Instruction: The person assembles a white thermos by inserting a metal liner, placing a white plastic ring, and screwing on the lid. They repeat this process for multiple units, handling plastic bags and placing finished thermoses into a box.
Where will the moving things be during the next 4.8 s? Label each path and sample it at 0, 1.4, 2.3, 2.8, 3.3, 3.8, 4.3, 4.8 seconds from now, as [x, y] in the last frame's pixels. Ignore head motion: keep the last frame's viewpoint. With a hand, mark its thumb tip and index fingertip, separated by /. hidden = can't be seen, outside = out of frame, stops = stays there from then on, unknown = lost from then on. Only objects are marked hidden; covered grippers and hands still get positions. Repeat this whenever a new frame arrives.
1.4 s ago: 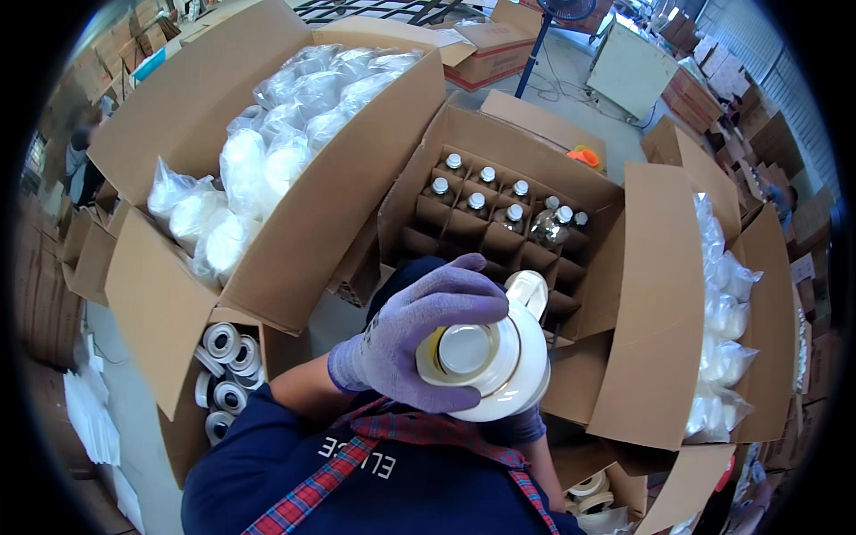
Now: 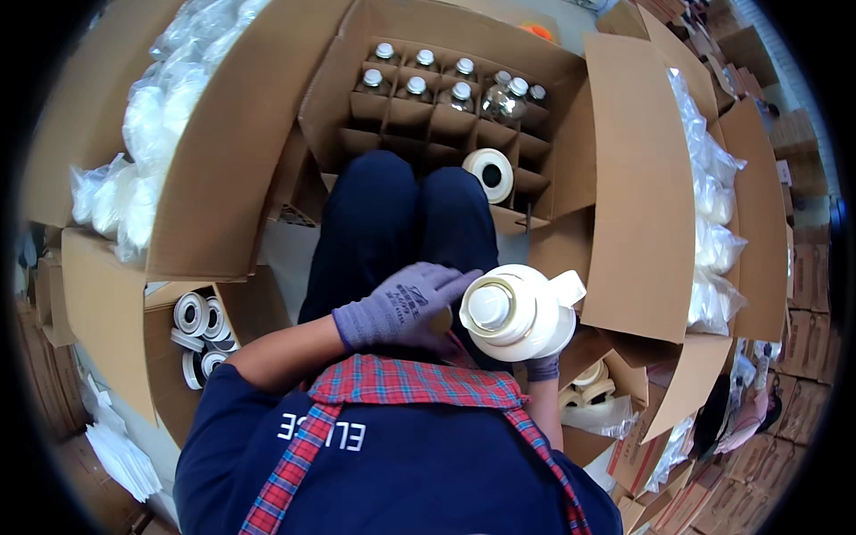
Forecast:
cream thermos body with handle: [519, 314] [456, 235] [437, 222] [437, 222] [428, 231] [429, 231] [440, 195] [451, 191]
cream cup cap: [436, 321] [368, 296] hidden hidden hidden hidden hidden hidden
cream screw base with black center: [488, 175] [488, 175] [474, 189] [476, 77] [447, 135] [443, 140] [455, 130] [460, 125]
left hand: [436, 341]/[467, 268] [380, 331]/[378, 300] [389, 133]/[388, 123] [451, 96]/[445, 34] [398, 143]/[427, 117] [399, 141]/[411, 126] [396, 135]/[414, 126] [381, 110]/[410, 102]
right hand: [529, 311]/[538, 289] [523, 209]/[527, 185] [486, 173]/[502, 179] [504, 78]/[497, 69] [493, 147]/[456, 124] [489, 197]/[468, 130] [480, 190]/[471, 124] [503, 162]/[488, 125]

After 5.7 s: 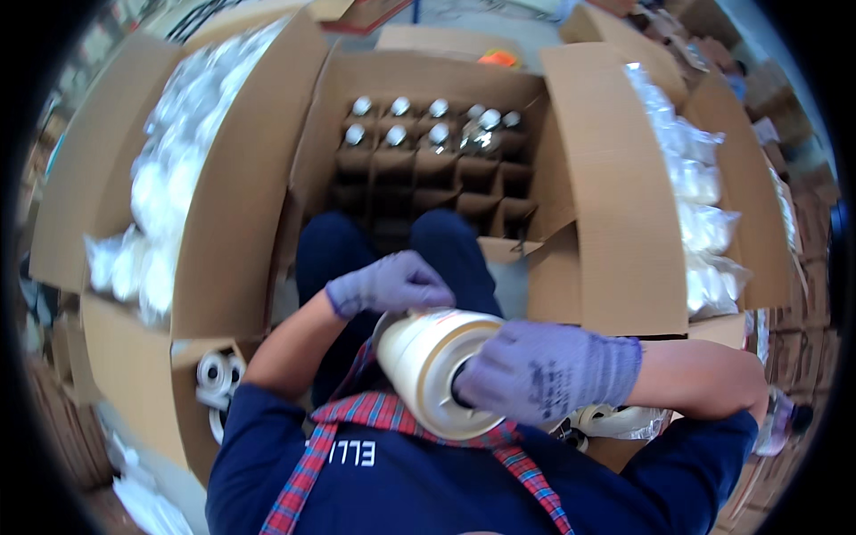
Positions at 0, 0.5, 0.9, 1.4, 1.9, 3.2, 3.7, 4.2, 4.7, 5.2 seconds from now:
cream thermos body with handle: [421, 358] [450, 295] [433, 280] [409, 335] [439, 354] [464, 350] [428, 342] [427, 343] [413, 334] [415, 330]
cream screw base with black center: [464, 381] [512, 273] [460, 238] [454, 348] [499, 367] [524, 365] [486, 355] [475, 356] [466, 343] [475, 342]
metal pronged wrench: [522, 241] [522, 241] [516, 240] [491, 339] [528, 355] [540, 370] [499, 352] hidden hidden hidden
left hand: [439, 299]/[442, 300] [433, 346]/[443, 298] [379, 301]/[383, 255] [393, 302]/[428, 283] [400, 339]/[438, 313] [414, 376]/[452, 345] [410, 314]/[441, 293] [403, 317]/[440, 300] [414, 298]/[447, 294] [409, 300]/[442, 294]
right hand: [489, 398]/[479, 379] [505, 254]/[521, 285] [512, 240]/[518, 246] [527, 353]/[526, 330] [532, 349]/[534, 352] [547, 353]/[544, 362] [536, 364]/[521, 346] [528, 371]/[516, 356] [518, 368]/[504, 358] [523, 357]/[502, 345]

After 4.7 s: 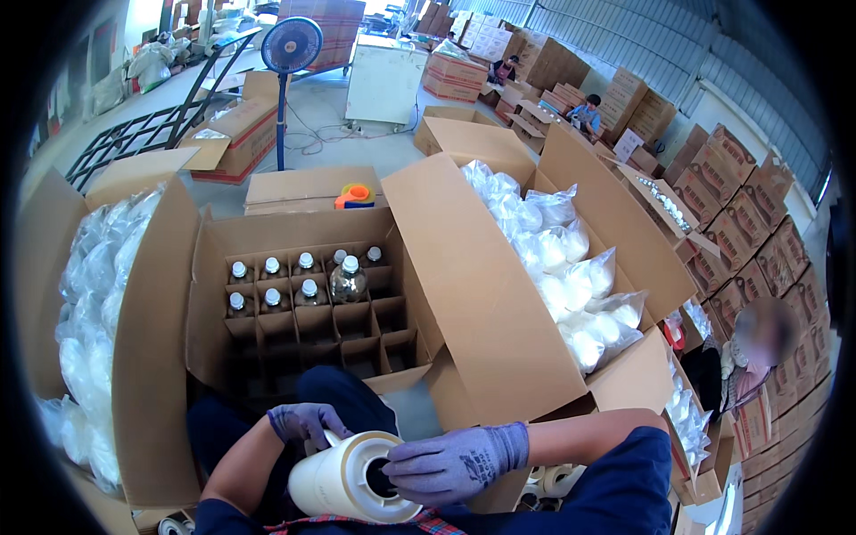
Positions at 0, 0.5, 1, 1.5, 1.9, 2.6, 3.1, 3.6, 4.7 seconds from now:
cream thermos body with handle: [332, 481] [332, 477] [332, 479] [343, 486] [357, 480] [301, 426] [302, 407] [309, 437] [303, 423]
cream cup cap: hidden hidden hidden hidden hidden [340, 494] [336, 484] [394, 414] [306, 366]
cream screw base with black center: [381, 477] [389, 474] [389, 477] [404, 483] [417, 465] [280, 367] [286, 344] hidden hidden
metal pronged wrench: hidden hidden [391, 472] [404, 473] [426, 460] [417, 345] hidden hidden hidden
left hand: [322, 450]/[350, 440] [318, 453]/[346, 440] [314, 456]/[344, 441] [318, 475]/[343, 454] [350, 504]/[356, 473] [272, 483]/[283, 463] [265, 451]/[274, 418] [317, 433]/[299, 412] [56, 348]/[40, 336]
right hand: [422, 491]/[404, 488] [419, 484]/[393, 481] [417, 476]/[392, 468] [415, 482]/[402, 470] [419, 446]/[423, 452] [404, 363]/[410, 353] [411, 349]/[420, 342] [385, 363]/[389, 348] [338, 376]/[331, 340]

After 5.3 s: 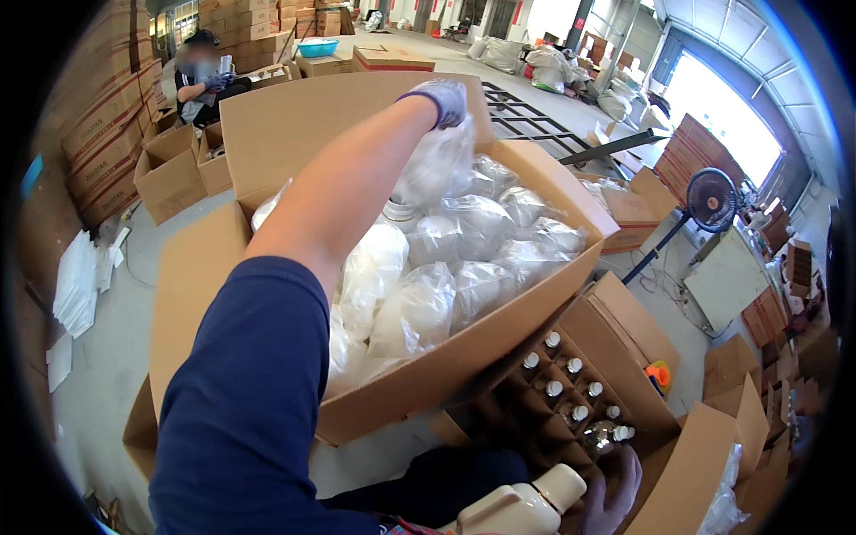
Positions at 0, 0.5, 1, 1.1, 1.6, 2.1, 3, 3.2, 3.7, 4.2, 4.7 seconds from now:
cream thermos body with handle: [506, 514] [506, 514] [506, 514] [506, 514] [506, 514] [506, 514] outside outside [330, 74] [331, 225] [363, 205]
cream cup cap: [559, 487] [559, 487] [559, 487] [559, 487] [559, 487] [559, 487] [572, 526] outside [423, 349] [338, 201] [350, 194]
clear plastic bag: [433, 163] [496, 206] [712, 342] [661, 395] [638, 433] [614, 439] outside outside [335, 73] [338, 205] [363, 195]
left hand: [471, 112]/[468, 103] [568, 218]/[577, 138] [718, 429]/[764, 341] [677, 465]/[790, 325] [616, 410]/[625, 376] [563, 414]/[573, 396] [463, 517]/[470, 500] outside [360, 155]/[348, 142] [338, 237]/[329, 239] [424, 203]/[425, 193]
right hand: [595, 476]/[624, 448] [560, 363]/[626, 298] [697, 372]/[694, 352] [718, 387]/[710, 377] [674, 417]/[671, 392] [626, 479]/[629, 463] outside outside outside outside/[473, 529] outside/[481, 531]

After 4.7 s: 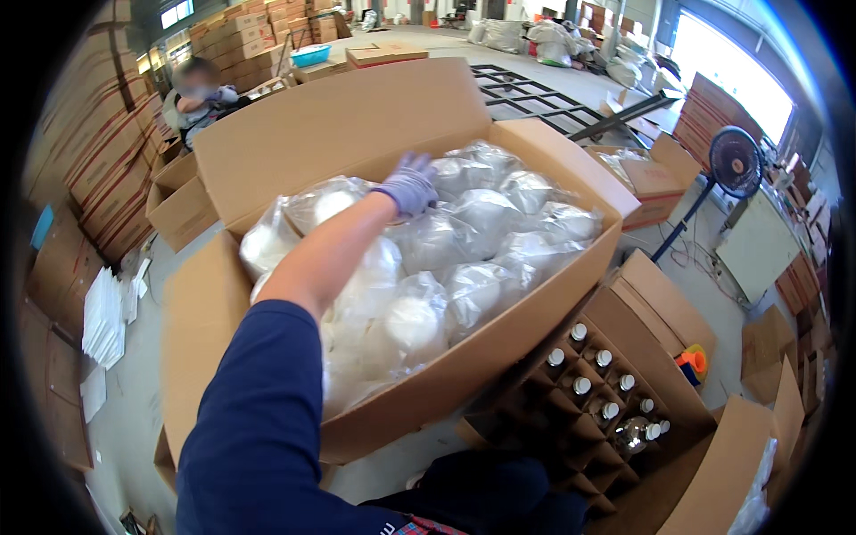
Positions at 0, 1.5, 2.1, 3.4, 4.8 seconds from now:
gray thermos body: [394, 213] [394, 213] [394, 213] [547, 475] [532, 528]
gray cup cap: hidden hidden [409, 121] outside [519, 413]
silver thermos liner: [579, 388] [579, 388] [579, 388] hidden [643, 398]
left hand: [423, 202]/[423, 192] [400, 206]/[408, 187] [412, 138]/[405, 102] outside [514, 404]/[512, 391]
right hand: outside outside outside [638, 491]/[620, 491] [659, 438]/[663, 431]

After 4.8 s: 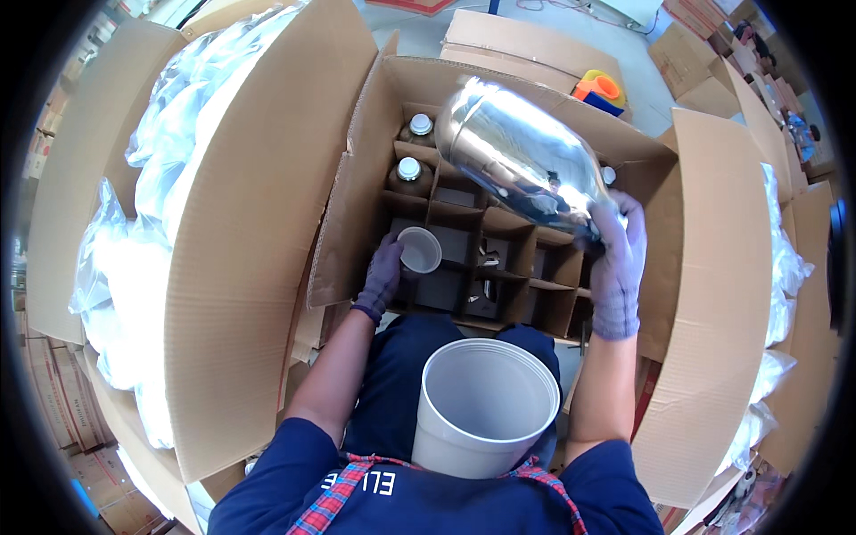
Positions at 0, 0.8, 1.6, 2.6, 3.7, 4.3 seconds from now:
gray thermos body: [481, 408] [476, 455] [548, 504] [439, 469] [461, 476] [461, 476]
silver thermos liner: [524, 158] [479, 394] [511, 504] hidden hidden hidden
left hand: [401, 246]/[396, 231] [453, 472]/[448, 390] outside [380, 469]/[374, 424] [255, 435]/[251, 433] [323, 436]/[304, 430]
right hand: [592, 205]/[596, 190] [502, 413]/[494, 365] [559, 469]/[555, 444] [425, 439]/[420, 397] [577, 480]/[574, 470] [628, 463]/[634, 440]

